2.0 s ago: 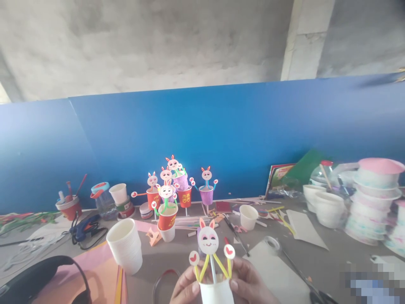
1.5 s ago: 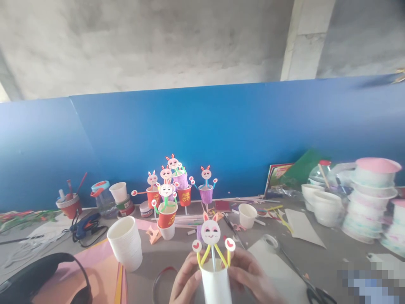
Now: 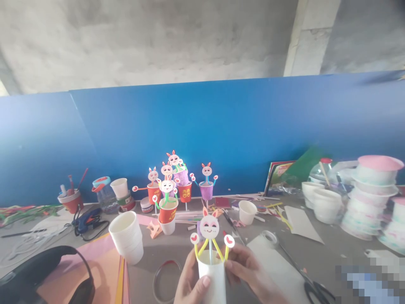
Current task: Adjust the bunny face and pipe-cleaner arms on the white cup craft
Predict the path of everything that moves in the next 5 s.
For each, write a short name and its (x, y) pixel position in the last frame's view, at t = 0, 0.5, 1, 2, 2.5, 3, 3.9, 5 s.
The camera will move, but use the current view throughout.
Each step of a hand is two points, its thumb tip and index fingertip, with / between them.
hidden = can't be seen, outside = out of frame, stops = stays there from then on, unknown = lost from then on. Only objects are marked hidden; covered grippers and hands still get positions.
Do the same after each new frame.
white cup bunny craft with yellow arms: (211, 263) (205, 265) (205, 264) (206, 265) (207, 268) (208, 267) (209, 269) (222, 280)
left hand: (203, 277)/(205, 244) (201, 271)/(205, 242) (200, 269)/(204, 240) (202, 270)/(204, 241) (204, 278)/(204, 241) (189, 257)/(200, 247) (181, 248)/(179, 234) (207, 260)/(212, 261)
right hand: (225, 261)/(218, 262) (222, 267)/(215, 264) (219, 265)/(214, 265) (224, 261)/(213, 254) (222, 268)/(215, 264) (222, 269)/(212, 267) (222, 272)/(218, 273) (240, 252)/(224, 246)

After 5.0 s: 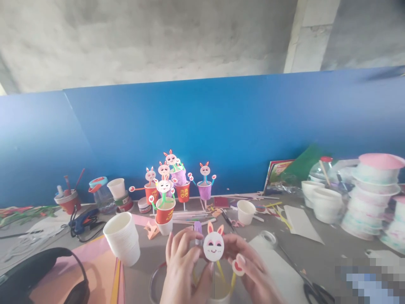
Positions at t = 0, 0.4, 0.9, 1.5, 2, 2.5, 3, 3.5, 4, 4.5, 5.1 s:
white cup bunny craft with yellow arms: (217, 284) (226, 289) (226, 288) (205, 291) (213, 295) (217, 294) (218, 294) (215, 291) (216, 295) stops
left hand: (203, 262)/(208, 263) (210, 275)/(217, 277) (216, 273)/(222, 278) (203, 286)/(211, 288) (210, 298)/(209, 301) unknown
right hand: (236, 255)/(220, 248) (224, 265)/(218, 259) (233, 261)/(223, 258) (229, 271)/(216, 257) (221, 276)/(221, 279) (222, 263)/(225, 271) (221, 255)/(221, 264) (214, 270)/(220, 276) (214, 272)/(222, 283) (214, 275)/(223, 287) (217, 278)/(224, 286)

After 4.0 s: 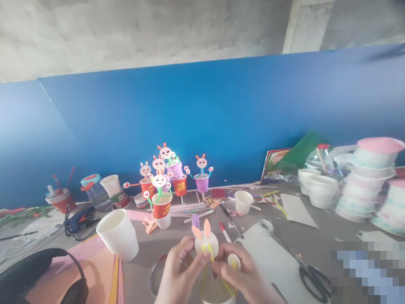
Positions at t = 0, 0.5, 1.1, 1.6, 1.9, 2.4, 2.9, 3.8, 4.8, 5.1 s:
left hand: (209, 248)/(213, 254) (212, 251)/(215, 254) (212, 254)/(217, 255) (210, 253)/(219, 254) (211, 257)/(220, 257) (211, 253)/(214, 254) (216, 263)/(208, 270) (212, 266)/(208, 275) (213, 262)/(208, 269) (210, 258)/(211, 252)
right hand: (212, 263)/(220, 274) (212, 266)/(221, 277) (215, 269)/(223, 276) (217, 270)/(224, 277) (217, 270)/(223, 279) (213, 258)/(213, 271) (215, 256)/(210, 258) (213, 257)/(215, 269) (212, 256)/(210, 262) (215, 252)/(207, 256)

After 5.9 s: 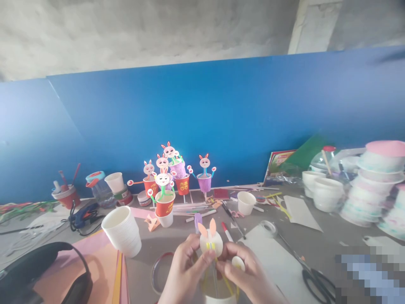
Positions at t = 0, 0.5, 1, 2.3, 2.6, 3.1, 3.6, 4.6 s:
white cup bunny craft with yellow arms: (216, 282) (219, 286) (220, 284) (208, 242) (214, 248) (208, 243) (209, 239) (205, 251)
left hand: (215, 247)/(219, 255) (220, 253)/(223, 264) (216, 251)/(220, 255) (196, 244)/(216, 244) (201, 244)/(215, 245) (194, 242)/(198, 232) (194, 241)/(199, 225) (193, 254)/(196, 233)
right hand: (217, 260)/(221, 277) (224, 266)/(222, 277) (221, 263)/(221, 273) (229, 239)/(222, 235) (225, 246)/(212, 237) (223, 241)/(214, 236) (223, 243)/(219, 233) (222, 247)/(216, 246)

